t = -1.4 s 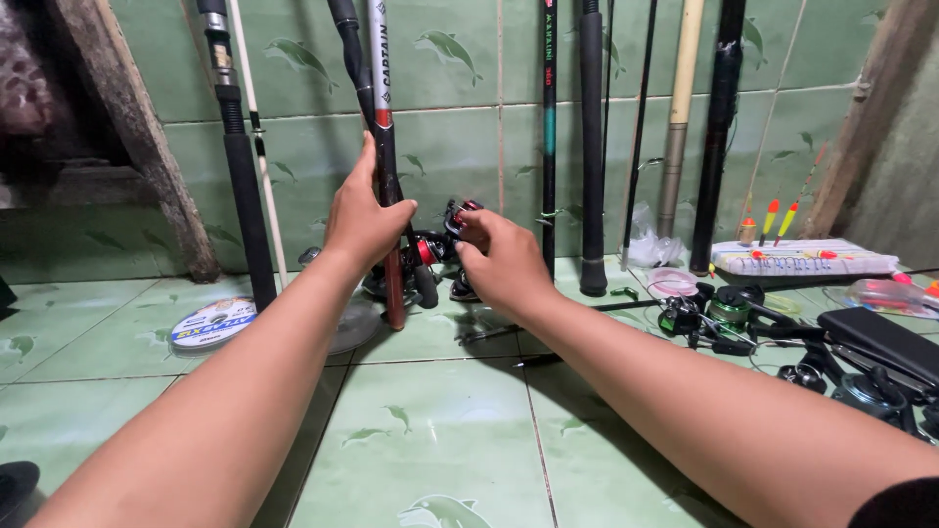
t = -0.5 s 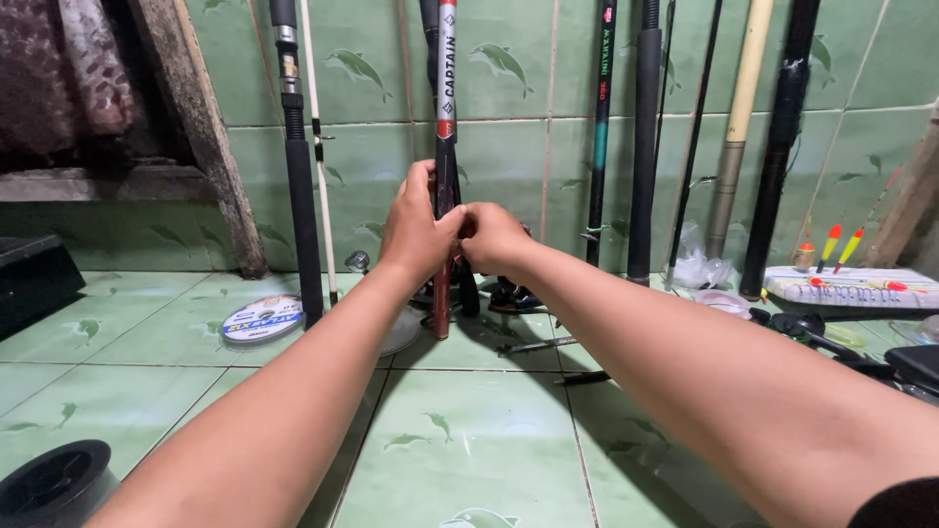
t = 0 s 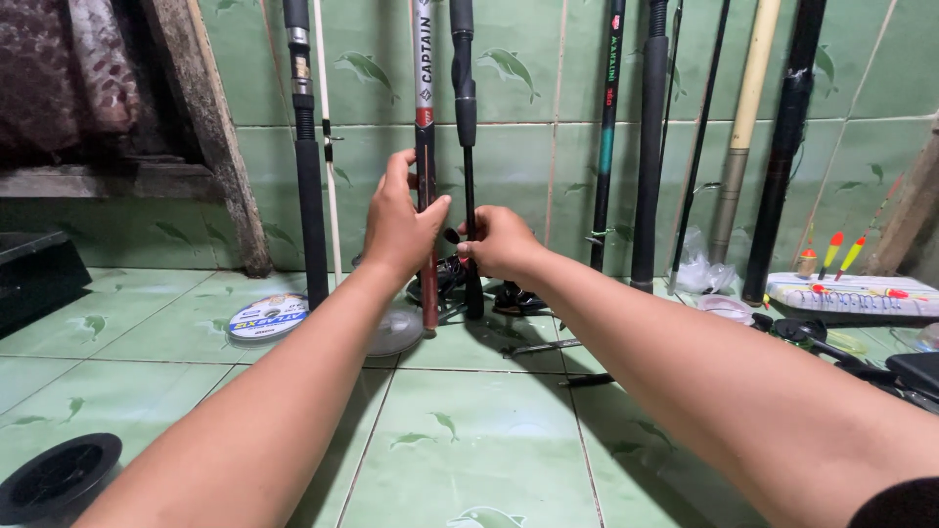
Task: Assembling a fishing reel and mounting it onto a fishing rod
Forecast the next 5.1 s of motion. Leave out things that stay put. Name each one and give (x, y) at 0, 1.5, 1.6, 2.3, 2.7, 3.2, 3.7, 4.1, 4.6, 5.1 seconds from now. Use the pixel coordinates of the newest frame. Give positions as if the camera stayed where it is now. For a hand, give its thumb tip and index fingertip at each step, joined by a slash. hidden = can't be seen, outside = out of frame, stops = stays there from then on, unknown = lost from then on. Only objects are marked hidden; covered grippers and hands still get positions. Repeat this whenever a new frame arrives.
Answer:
red and white Captain fishing rod: (425, 147) (400, 152) (402, 154) (410, 147) (408, 155) (404, 156) stops
flat fishing line spool with colorful label: (390, 333) (390, 333) (390, 333) (390, 333) (390, 333) (390, 333) (390, 333) (390, 333) (378, 379) (309, 353)
left hand: (446, 203)/(417, 156) (414, 206)/(393, 162) (417, 210)/(396, 166) (431, 196)/(406, 155) (427, 207)/(401, 163) (430, 206)/(395, 164) (420, 221)/(386, 176) (410, 240)/(386, 254) (422, 361)/(393, 339) (317, 288)/(308, 298)
right hand: (460, 250)/(464, 238) (460, 246)/(463, 233) (461, 246)/(464, 233) (461, 247)/(464, 234) (460, 247)/(463, 234) (457, 249)/(460, 236) (459, 249)/(465, 237) (497, 227)/(502, 220) (516, 234)/(515, 230) (513, 236)/(510, 234)

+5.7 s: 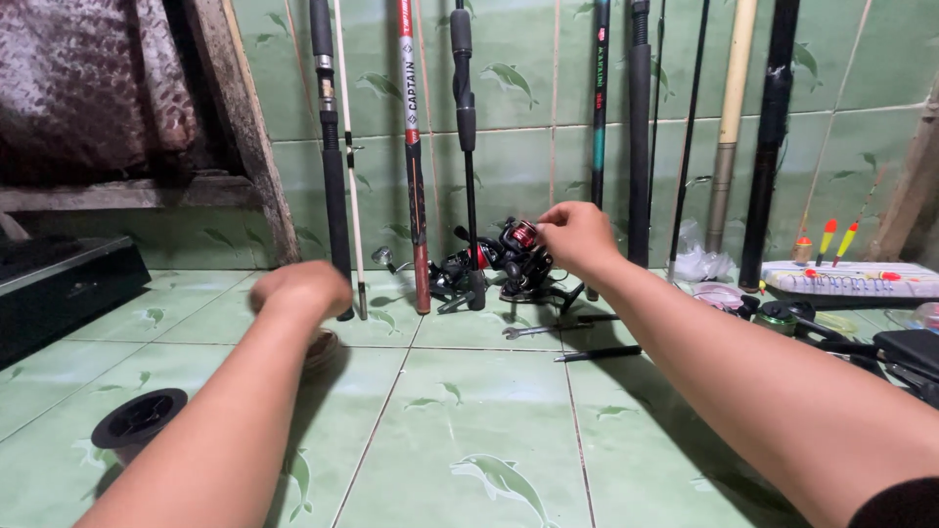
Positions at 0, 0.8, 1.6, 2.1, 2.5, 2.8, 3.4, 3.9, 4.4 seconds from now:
flat fishing line spool with colorful label: (320, 352) (287, 355) stops
black spinning reel with dark red spool: (519, 241) (508, 237) (504, 235) (508, 215) (523, 207) (540, 210) (569, 254) (550, 277) (578, 287)
left hand: (328, 292)/(316, 297) (507, 296)/(480, 328) (508, 299)/(484, 319) (514, 302)/(490, 314) (519, 299)/(495, 318) (503, 327)/(493, 334) (571, 283)/(566, 274) (562, 302)/(549, 280) (578, 293)/(568, 290)
right hand: (542, 232)/(538, 226) (502, 244)/(515, 226) (502, 262)/(515, 231) (508, 235)/(527, 218) (513, 229)/(540, 213) (524, 239)/(568, 192) (572, 296)/(597, 221) (611, 276)/(599, 253) (621, 270)/(619, 282)

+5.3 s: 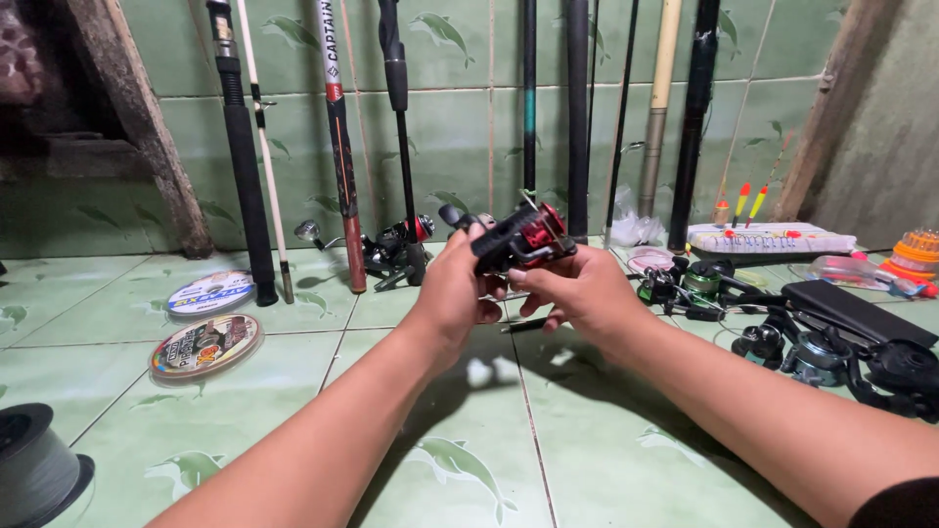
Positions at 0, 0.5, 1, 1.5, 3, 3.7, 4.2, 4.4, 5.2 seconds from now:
black spinning reel with dark red spool: (519, 239) (535, 234) (518, 225) (515, 207) (506, 216) (521, 222) (515, 223) (517, 235) (510, 253)
left hand: (480, 220)/(499, 238) (512, 261)/(467, 244) (503, 247)/(491, 255) (508, 234)/(500, 248) (502, 238)/(500, 259) (517, 245)/(513, 262) (503, 236)/(503, 258) (502, 237)/(501, 264) (498, 243)/(494, 271)
right hand: (518, 279)/(523, 272) (536, 261)/(536, 248) (537, 249)/(527, 255) (529, 231)/(529, 239) (524, 240)/(523, 236) (543, 227)/(547, 232) (538, 235)/(537, 222) (539, 251)/(541, 229) (540, 257)/(537, 247)

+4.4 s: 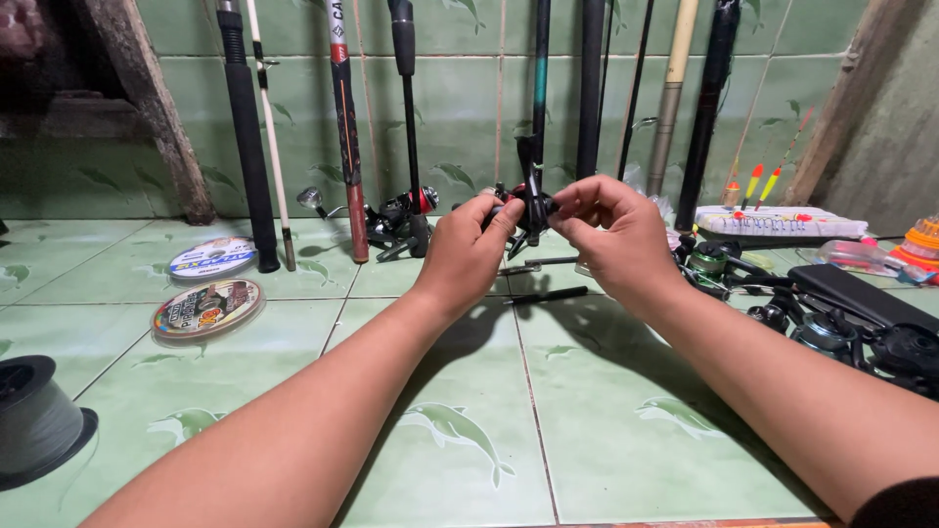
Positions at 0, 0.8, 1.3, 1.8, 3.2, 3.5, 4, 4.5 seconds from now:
black spinning reel with dark red spool: (531, 204) (523, 222) (525, 226) (527, 231) (521, 230) (523, 232) (521, 235) (514, 238)
left hand: (516, 204)/(513, 233) (511, 211)/(505, 240) (512, 214)/(506, 240) (515, 220)/(507, 241) (509, 217)/(503, 237) (509, 218)/(505, 239) (507, 225)/(502, 245) (505, 226)/(500, 245)
right hand: (553, 221)/(555, 198) (553, 226)/(552, 216) (545, 244)/(535, 210) (548, 240)/(550, 229) (583, 205)/(543, 219) (561, 226)/(544, 222) (543, 258)/(548, 225) (549, 275)/(548, 223)

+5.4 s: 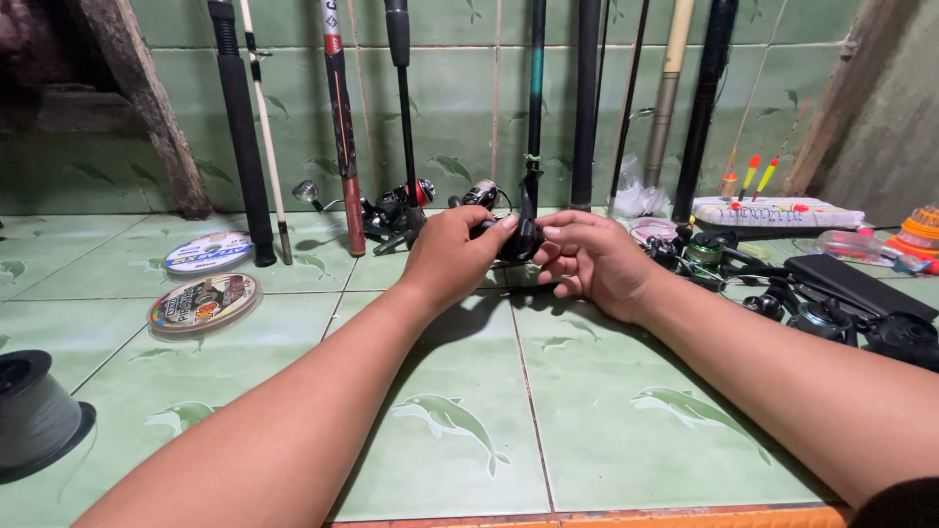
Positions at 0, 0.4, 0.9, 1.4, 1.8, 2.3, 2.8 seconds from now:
right hand: (549, 228)/(542, 221) (546, 238)/(539, 230) (542, 255)/(538, 234) (543, 256)/(535, 239) (547, 255)/(535, 234) (547, 253)/(540, 227) (545, 253)/(539, 237)

